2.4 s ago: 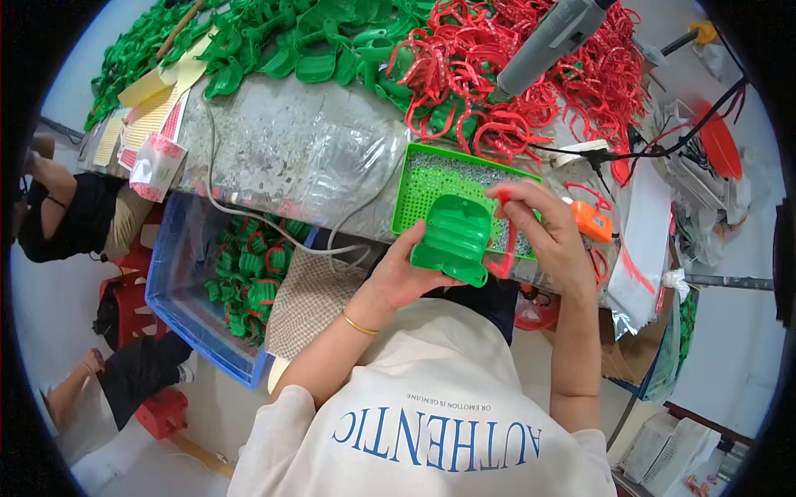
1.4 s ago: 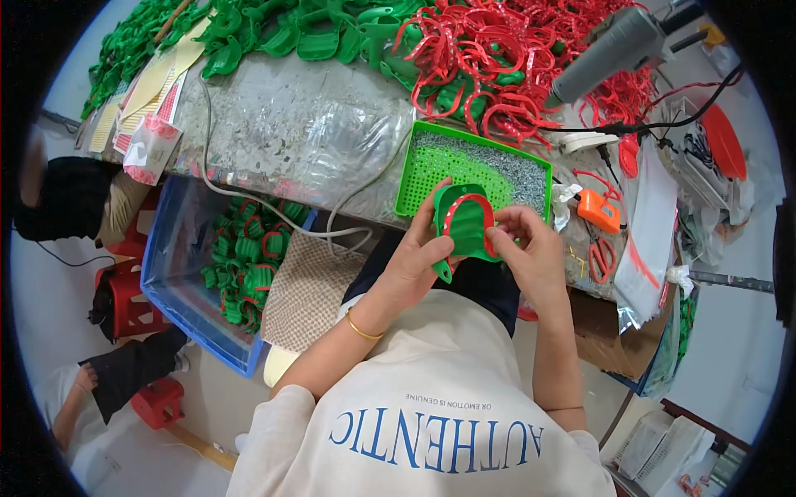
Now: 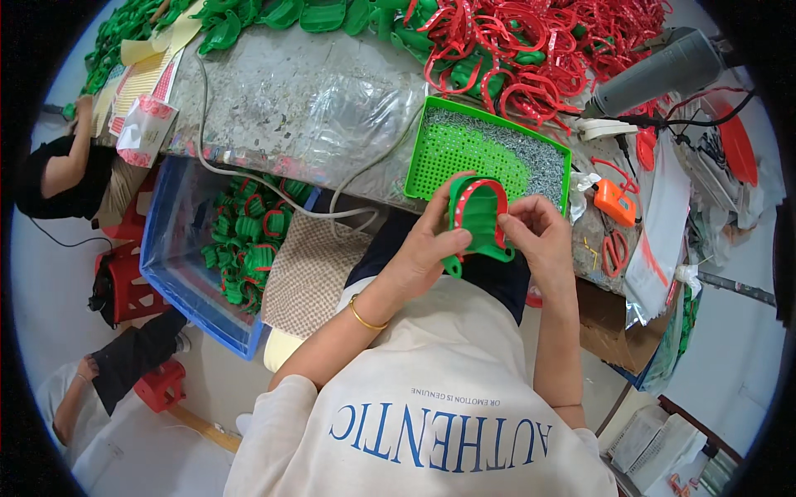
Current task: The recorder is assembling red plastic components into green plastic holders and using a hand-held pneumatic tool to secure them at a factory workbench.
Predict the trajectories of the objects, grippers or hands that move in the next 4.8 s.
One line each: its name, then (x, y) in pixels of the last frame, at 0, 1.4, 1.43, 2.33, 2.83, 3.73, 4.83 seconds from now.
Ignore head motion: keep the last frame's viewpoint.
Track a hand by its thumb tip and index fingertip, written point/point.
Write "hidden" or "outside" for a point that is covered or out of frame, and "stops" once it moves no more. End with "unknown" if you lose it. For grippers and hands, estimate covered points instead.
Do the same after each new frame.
green plastic holder: (478, 221) (451, 218) (450, 219) (439, 228) (434, 237) (470, 259) (466, 257)
red U-shaped plastic piece: (481, 203) (454, 198) (454, 199) (442, 208) (437, 215) (476, 240) (470, 237)
gray power screwdriver: (653, 77) (653, 77) (653, 77) (653, 77) (653, 77) (628, 159) (570, 154)
left hand: (475, 238)/(464, 175) (441, 236)/(437, 175) (441, 237)/(437, 176) (418, 235)/(443, 189) (400, 222)/(461, 220) (450, 244)/(492, 250) (444, 237)/(488, 245)
right hand: (501, 219)/(508, 212) (481, 213)/(481, 208) (481, 213)/(482, 208) (472, 227)/(482, 211) (526, 200)/(544, 173) (575, 139)/(595, 120) (522, 141)/(536, 129)

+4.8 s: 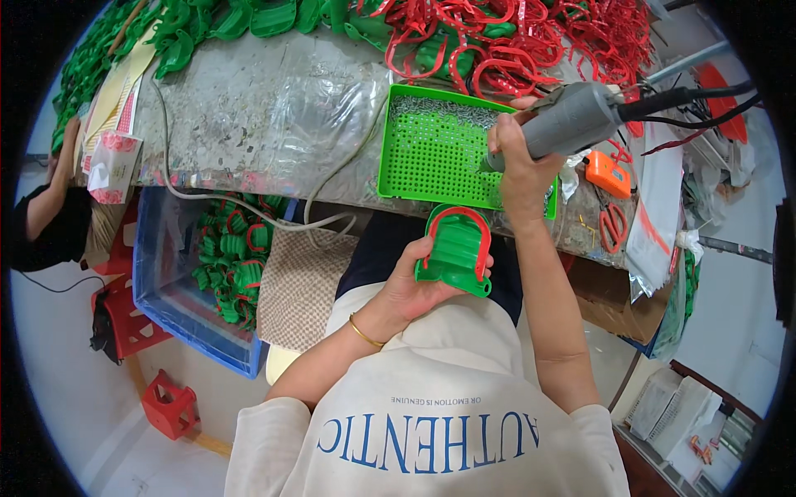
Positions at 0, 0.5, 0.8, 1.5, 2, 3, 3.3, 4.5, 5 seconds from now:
gray power screwdriver: (557, 127) (587, 171) (580, 173) (605, 143) (549, 122) (605, 230) (601, 241) (627, 192) (577, 156)
right hand: (502, 118)/(516, 103) (510, 158)/(524, 131) (504, 162)/(519, 139) (533, 129)/(545, 103) (490, 117)/(505, 102) (521, 224)/(534, 188) (518, 234)/(533, 198) (558, 176)/(574, 149) (523, 144)/(534, 129)

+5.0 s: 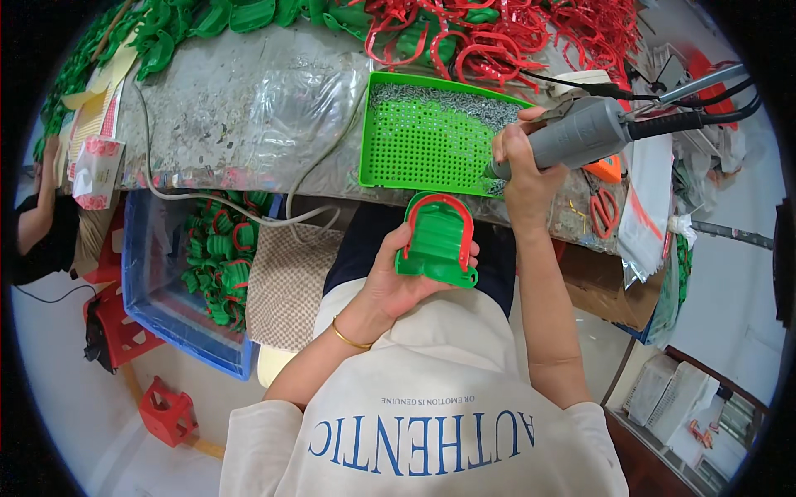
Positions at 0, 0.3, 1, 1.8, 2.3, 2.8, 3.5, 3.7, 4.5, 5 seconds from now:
green plastic holder: (437, 240) (435, 239) (439, 247) (432, 249) (300, 277) hidden hidden hidden hidden hidden
red U-shaped plastic piece: (439, 216) (437, 216) (434, 218) (426, 219) (301, 255) hidden hidden hidden hidden hidden
gray power screwdriver: (566, 139) (569, 140) (547, 200) (530, 224) (697, 117) (646, 46) outside stops
green plastic holder: hidden hidden hidden hidden hidden hidden hidden (321, 32) (288, 84) (308, 95)
green plastic holder: hidden hidden hidden hidden hidden hidden hidden (241, 41) (240, 75) (236, 72)
green plastic holder: hidden hidden hidden hidden hidden hidden hidden (256, 67) (235, 120) (233, 115)
green plastic holder: hidden hidden hidden hidden hidden hidden hidden (358, 16) (329, 102) (318, 62)
left hand: (403, 218)/(461, 222) (402, 218)/(460, 221) (408, 216)/(453, 211) (410, 218)/(449, 211) (264, 271)/(306, 251) (237, 210)/(226, 195) outside (330, 5)/(313, 13) (294, 122)/(295, 100) (285, 104)/(286, 76)
right hand: (509, 128)/(520, 113) (511, 129)/(523, 115) (451, 194)/(462, 149) (431, 215)/(452, 183) (624, 174)/(609, 79) (598, 65)/(592, 27) (608, 127)/(618, 93) (584, 142)/(591, 108) (429, 156)/(422, 126) (445, 146)/(443, 111)

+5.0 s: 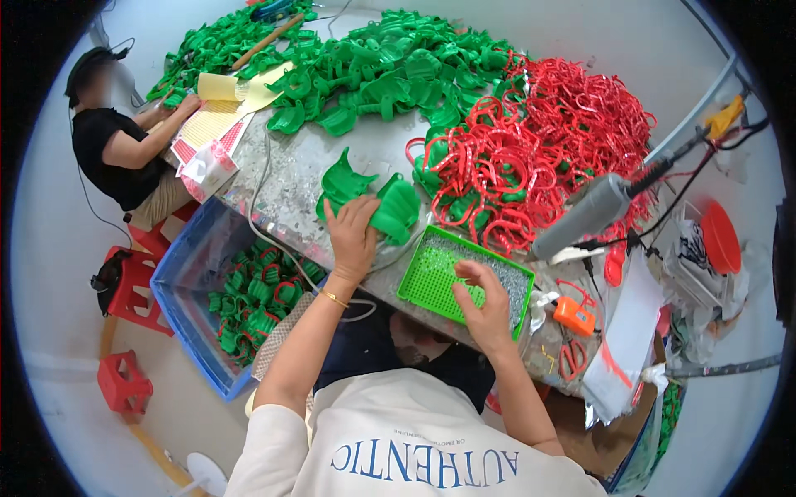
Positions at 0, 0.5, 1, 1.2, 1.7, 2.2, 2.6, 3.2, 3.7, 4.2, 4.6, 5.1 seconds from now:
green plastic holder: (387, 224) (438, 317) (438, 339) (439, 353) (440, 349) (435, 325) (442, 325) (440, 324) (441, 324) (444, 328) (445, 329) (442, 340)
left hand: (371, 222)/(379, 205) (433, 332)/(452, 329) (416, 323)/(460, 334) (421, 336)/(460, 343) (425, 333)/(460, 330) (422, 329)/(446, 304) (421, 316)/(456, 311) (419, 325)/(438, 294) (427, 334)/(437, 292) (435, 343)/(437, 294) (442, 346)/(439, 296) (427, 338)/(453, 316)
right hand: (457, 287)/(463, 265) (462, 313)/(468, 290) (473, 316)/(475, 297) (521, 239)/(523, 228) (544, 211)/(547, 202) (461, 340)/(467, 317) (468, 319)/(470, 303) (469, 314)/(468, 306) (467, 320)/(467, 317) (466, 322)/(469, 321) (465, 326)/(469, 324) (463, 344)/(470, 319)

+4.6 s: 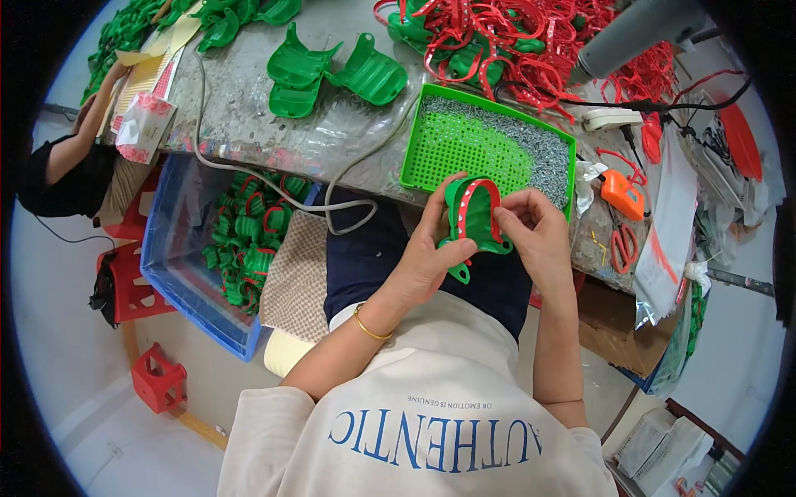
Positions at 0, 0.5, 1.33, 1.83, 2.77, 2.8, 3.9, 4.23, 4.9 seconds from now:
gray power screwdriver: (634, 37) (634, 37) (634, 37) (634, 37) (589, 9) (590, 11) (603, 154) (599, 154) (614, 179)
green plastic holder: (474, 221) (474, 236) (470, 240) (469, 244) (487, 258) (489, 259) (477, 252) stops
red U-shaped plastic piece: (478, 203) (479, 216) (473, 219) (471, 220) (492, 234) (494, 235) (481, 232) stops
left hand: (476, 246)/(457, 176) (454, 239)/(480, 201) (435, 226)/(471, 220) (432, 228)/(476, 222) (460, 233)/(509, 236) (463, 234)/(511, 237) (449, 230)/(497, 239) stops
right hand: (498, 212)/(502, 209) (502, 238)/(505, 202) (499, 243)/(503, 205) (499, 247)/(501, 201) (606, 13)/outside (601, 13)/outside (551, 139)/(562, 132) (550, 139)/(559, 132) (551, 157)/(559, 140)

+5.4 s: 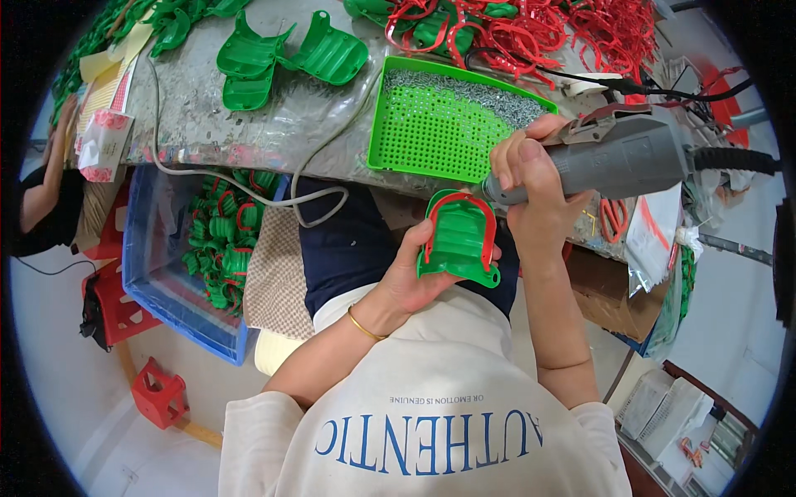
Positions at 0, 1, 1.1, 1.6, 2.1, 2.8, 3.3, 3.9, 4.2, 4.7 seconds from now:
gray power screwdriver: (597, 160) (582, 105) (579, 105) (593, 111) (621, 208) (613, 252) (594, 119) (575, 118) (607, 137) (564, 191)
green plastic holder: (459, 237) (457, 231) (457, 230) (456, 230) (452, 227) (451, 233) (446, 230) (445, 227) (448, 227) (445, 239)
red U-shaped plastic piece: (464, 215) (459, 208) (459, 208) (458, 207) (453, 204) (452, 209) (447, 206) (446, 204) (449, 203) (439, 207)
left hand: (427, 214)/(479, 214) (423, 208)/(478, 216) (423, 208)/(478, 215) (421, 208)/(479, 213) (416, 204)/(473, 207) (411, 210)/(464, 208) (405, 204)/(467, 211) (406, 201)/(466, 210) (411, 196)/(471, 205) (415, 201)/(464, 199)
right hand: (519, 140)/(526, 124) (520, 94)/(528, 85) (516, 93)/(525, 84) (534, 95)/(540, 84) (546, 191)/(549, 164) (531, 239)/(547, 205) (528, 107)/(540, 90) (514, 108)/(522, 97) (541, 117)/(544, 95) (464, 190)/(471, 160)

